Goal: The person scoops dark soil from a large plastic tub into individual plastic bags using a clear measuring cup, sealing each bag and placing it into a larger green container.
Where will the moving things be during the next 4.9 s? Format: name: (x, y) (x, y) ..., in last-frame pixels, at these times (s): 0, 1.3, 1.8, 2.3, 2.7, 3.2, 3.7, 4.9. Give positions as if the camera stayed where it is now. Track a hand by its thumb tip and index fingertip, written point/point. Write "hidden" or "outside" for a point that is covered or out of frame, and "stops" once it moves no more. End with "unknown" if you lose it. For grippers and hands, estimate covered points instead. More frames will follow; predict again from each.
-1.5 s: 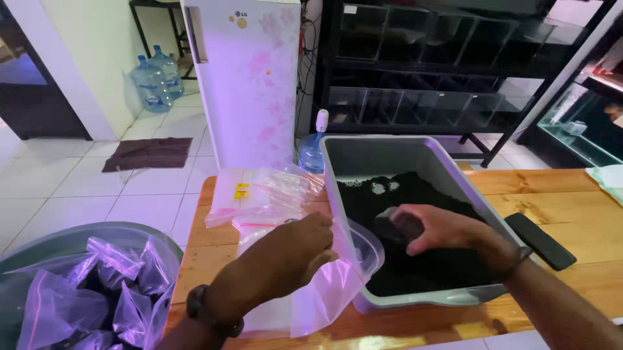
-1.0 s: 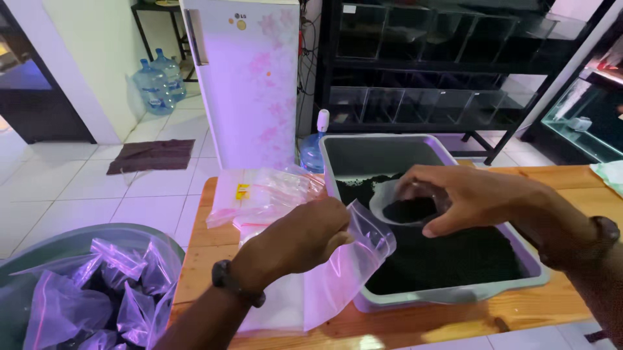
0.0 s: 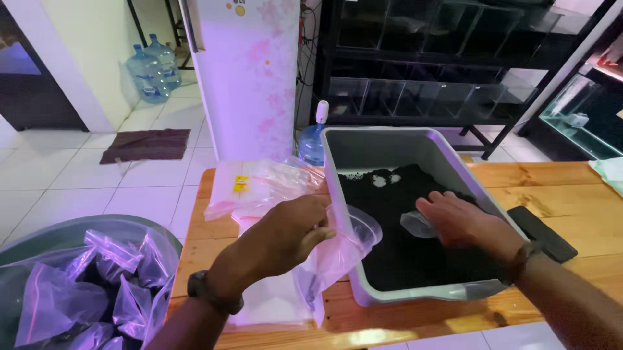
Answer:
clear plastic scoop cup: (420, 224) (409, 198) (361, 214) (427, 210) (396, 230) (416, 213) (400, 204) (402, 254)
clear zip plastic bag: (336, 255) (340, 262) (339, 260) (335, 261) (337, 262) (338, 263) stops
left hand: (330, 231)/(324, 233) (341, 238)/(325, 239) (321, 237)/(327, 239) (332, 240)/(317, 240) (333, 242)/(325, 242) (335, 241)/(329, 243) (338, 245)/(324, 244) (331, 247)/(324, 247)
right hand: (442, 235)/(421, 212) (433, 232)/(407, 192) (393, 217)/(363, 206) (450, 231)/(428, 199) (407, 245)/(392, 222) (419, 243)/(407, 211) (422, 237)/(396, 194) (412, 271)/(397, 255)

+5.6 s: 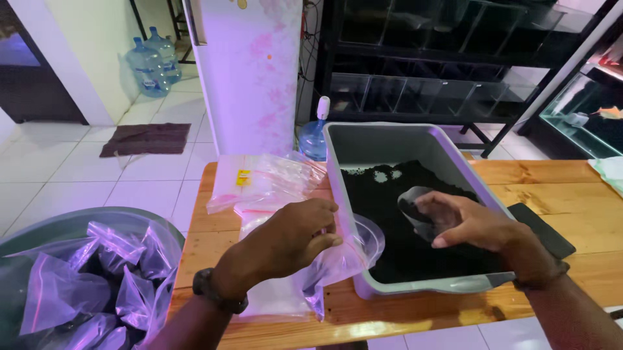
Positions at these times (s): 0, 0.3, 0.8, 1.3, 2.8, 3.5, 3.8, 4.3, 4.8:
clear plastic scoop cup: (425, 212) (416, 199) (363, 224) (422, 214) (369, 216) (429, 242) (393, 248) (428, 221) (388, 211)
right hand: (436, 244)/(413, 208) (436, 235)/(413, 192) (390, 238)/(351, 213) (442, 236)/(424, 205) (390, 241)/(359, 207) (457, 257)/(430, 236) (400, 267)/(383, 252) (443, 252)/(418, 216) (415, 241)/(382, 204)

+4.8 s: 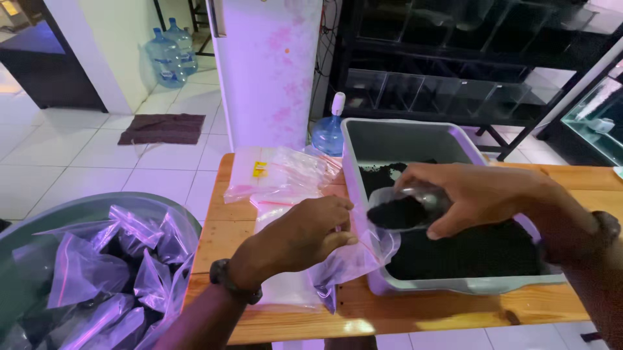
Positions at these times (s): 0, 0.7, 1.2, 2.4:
clear plastic scoop cup: (407, 207) (437, 201) (411, 238) (376, 225)
right hand: (434, 237)/(401, 199) (465, 223)/(438, 187) (416, 255)/(404, 241) (416, 235)/(381, 220)

